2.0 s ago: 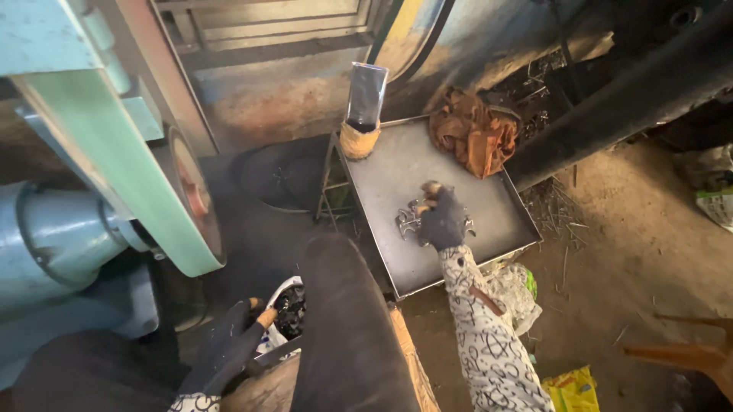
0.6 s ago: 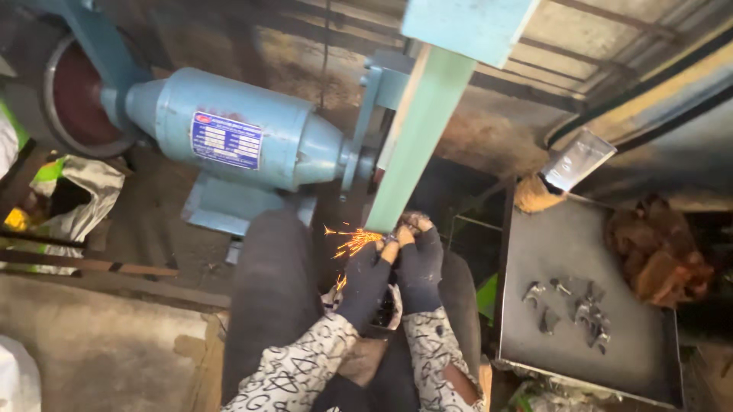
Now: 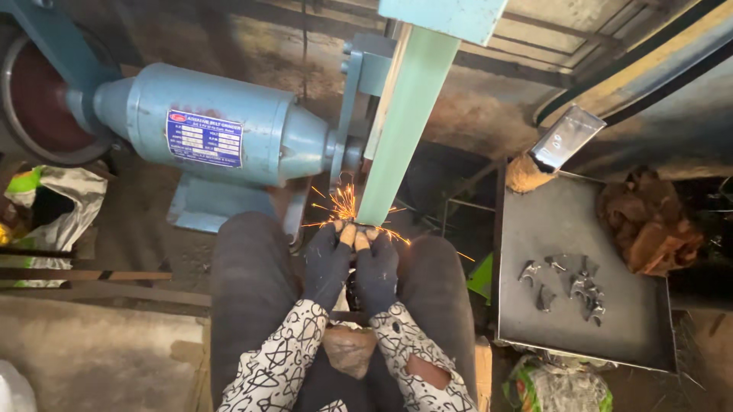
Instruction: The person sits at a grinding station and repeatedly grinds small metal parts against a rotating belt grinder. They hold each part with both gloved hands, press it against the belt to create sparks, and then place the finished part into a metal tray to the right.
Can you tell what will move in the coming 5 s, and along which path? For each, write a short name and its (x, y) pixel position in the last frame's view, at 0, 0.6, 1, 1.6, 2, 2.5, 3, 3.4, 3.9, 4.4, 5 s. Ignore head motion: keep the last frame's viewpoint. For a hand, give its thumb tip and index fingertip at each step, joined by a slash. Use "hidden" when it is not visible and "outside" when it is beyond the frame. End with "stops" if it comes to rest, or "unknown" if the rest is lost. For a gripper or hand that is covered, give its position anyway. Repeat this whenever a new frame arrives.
small metal part: (356, 228) (362, 243) (379, 230) (372, 232) (349, 230) (368, 233) (364, 252) (364, 229) (363, 230) hidden hidden
small metal part: (529, 271) (529, 271) (529, 271) (529, 271) (529, 271) (529, 271) (529, 271) (529, 271) (529, 271) (513, 241) (364, 230)
left hand: (351, 231)/(353, 227) (355, 236)/(359, 236) (371, 235)/(376, 240) (365, 237)/(369, 239) (345, 233)/(342, 229) (354, 242)/(364, 237) (358, 242)/(375, 244) (354, 230)/(372, 232) (364, 240)/(366, 238) (379, 272)/(378, 263) (369, 237)/(371, 233)
right hand: (359, 238)/(353, 233) (364, 253)/(365, 245) (384, 247)/(375, 244) (372, 240)/(364, 237) (353, 239)/(352, 234) (363, 242)/(352, 230) (354, 268)/(356, 237) (362, 239)/(358, 236) (375, 243)/(378, 236) (492, 246)/(511, 232) (370, 244)/(362, 245)

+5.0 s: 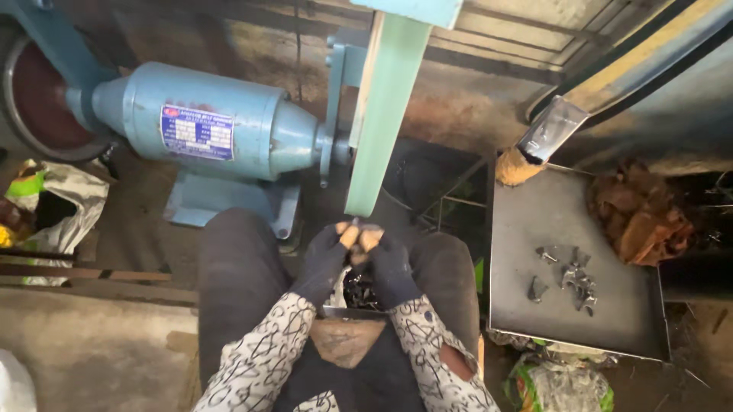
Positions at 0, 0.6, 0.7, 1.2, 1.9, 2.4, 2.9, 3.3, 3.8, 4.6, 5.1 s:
small metal part: (356, 223) (371, 224) (354, 231) (342, 218) (370, 225) (364, 224) (346, 226) (359, 226) (358, 242) (357, 221) hidden
left hand: (362, 231)/(365, 228) (364, 230)/(362, 223) (353, 227)/(354, 219) (336, 224)/(337, 220) (364, 231)/(370, 233) (360, 233)/(362, 233) (342, 233)/(341, 230) (350, 234)/(361, 232) (354, 236)/(368, 237) (353, 229)/(351, 225) (374, 277)/(365, 263)
right hand: (363, 238)/(356, 240) (376, 226)/(371, 220) (362, 235)/(355, 232) (345, 229)/(343, 222) (376, 239)/(369, 237) (367, 234)/(356, 228) (350, 243)/(347, 231) (356, 240)/(348, 224) (348, 261)/(351, 231) (357, 233)/(354, 227) (534, 245)/(552, 228)

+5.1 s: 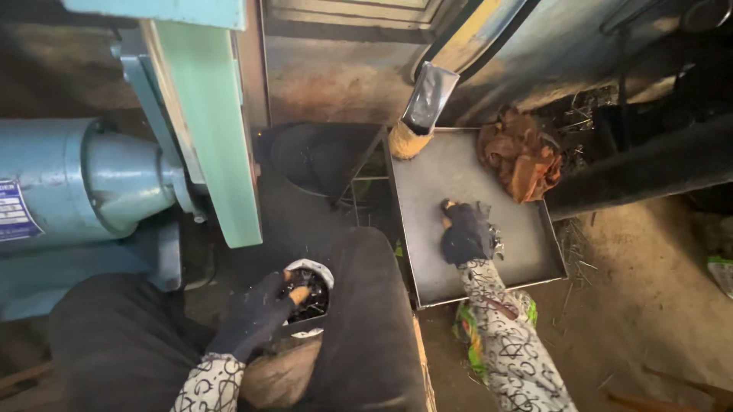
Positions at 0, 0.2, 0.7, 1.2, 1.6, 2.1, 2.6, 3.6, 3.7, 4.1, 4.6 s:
small metal part: (448, 213) (393, 200) (259, 257) (276, 237) (245, 249) (241, 248) (273, 242) (240, 248) (231, 253) (263, 254) (263, 266)
left hand: (298, 289)/(286, 275) (292, 276)/(287, 262) (261, 252)/(265, 248) (277, 248)/(280, 248) (253, 247)/(257, 240) (239, 251)/(248, 245) (268, 248)/(278, 249) (240, 255)/(245, 248) (237, 258)/(239, 249) (251, 260)/(266, 257) (258, 259)/(276, 258)
right hand: (443, 210)/(454, 189) (391, 218)/(401, 201) (266, 263)/(266, 266) (294, 214)/(290, 209) (263, 256)/(255, 253) (251, 253)/(249, 249) (287, 254)/(280, 256) (258, 257)/(254, 253) (253, 260)/(249, 253) (264, 273)/(252, 253) (258, 293)/(253, 257)

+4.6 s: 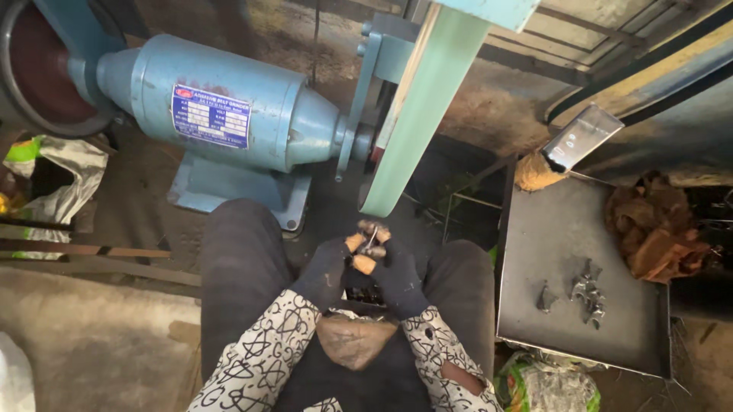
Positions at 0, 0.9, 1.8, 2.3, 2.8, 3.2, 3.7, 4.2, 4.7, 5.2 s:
small metal part: (371, 239) (368, 216) hidden hidden hidden hidden hidden hidden hidden hidden
small metal part: (546, 298) (546, 298) (358, 244) (391, 214) (365, 216) (355, 214) (381, 224) (364, 219) (354, 216) (373, 229)
left hand: (361, 233)/(374, 237) (361, 226)/(361, 220) (363, 236)/(363, 232) (376, 229)/(376, 228) (356, 221)/(358, 215) (350, 221)/(353, 218) (371, 227)/(375, 228) (373, 227)/(377, 225) (350, 224)/(352, 221) (361, 231)/(371, 231)
right hand: (355, 261)/(360, 229) (370, 231)/(367, 224) (359, 245)/(361, 237) (402, 215)/(403, 200) (363, 227)/(358, 224) (359, 224)/(355, 219) (382, 238)/(373, 238) (365, 232)/(356, 223) (361, 230)/(358, 224) (365, 246)/(358, 225)

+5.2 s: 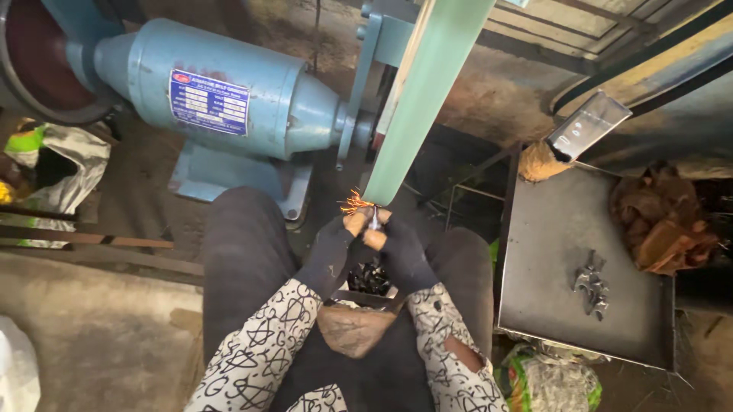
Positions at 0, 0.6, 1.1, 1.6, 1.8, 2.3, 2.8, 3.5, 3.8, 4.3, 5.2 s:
small metal part: (594, 262) (594, 262) (594, 262) (594, 262) (594, 262) (511, 237) (421, 209) (368, 229) (379, 210) (385, 214) (368, 233)
left hand: (362, 221)/(372, 221) (362, 221)/(379, 227) (364, 219)/(377, 221) (373, 237)/(357, 219) (370, 248)/(358, 232) (365, 261)/(362, 242) (368, 226)/(379, 236) (369, 224)/(367, 208) (378, 218)/(380, 216) (375, 214)/(372, 206) (367, 222)/(362, 217)
right hand: (366, 236)/(359, 215) (358, 246)/(359, 218) (364, 229)/(361, 218) (436, 237)/(465, 220) (545, 270)/(578, 265) (550, 258)/(561, 254) (424, 223)/(428, 216) (379, 231)/(372, 233) (386, 217)/(383, 212) (385, 217)/(381, 211) (370, 242)/(367, 233)

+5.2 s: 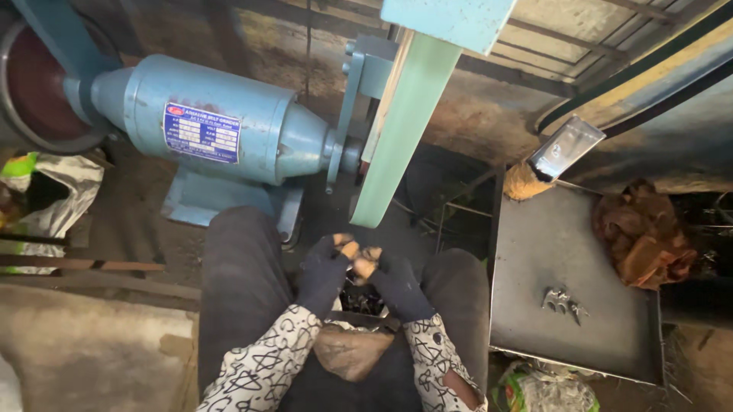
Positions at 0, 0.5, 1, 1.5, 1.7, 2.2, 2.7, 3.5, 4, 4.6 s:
small metal part: (359, 253) (370, 233) (368, 234) (352, 243) (364, 244) (365, 252) (360, 230) hidden hidden hidden
small metal part: (551, 298) (551, 298) (551, 298) (551, 298) (551, 298) (551, 298) (551, 298) (487, 263) (446, 241) (370, 232)
left hand: (358, 243)/(353, 237) (370, 240)/(373, 238) (359, 239)/(361, 238) (354, 249)/(347, 241) (353, 244)/(362, 243) (354, 249)/(358, 252) (346, 232)/(366, 238) (373, 276)/(359, 254) (371, 262)/(375, 256) (366, 241)/(368, 237)
right hand: (360, 262)/(358, 254) (372, 247)/(365, 241) (369, 241)/(361, 233) (352, 260)/(356, 237) (356, 261)/(352, 240) (351, 276)/(359, 241) (360, 238)/(355, 239) (508, 271)/(530, 265) (458, 251)/(457, 244) (373, 240)/(365, 237)

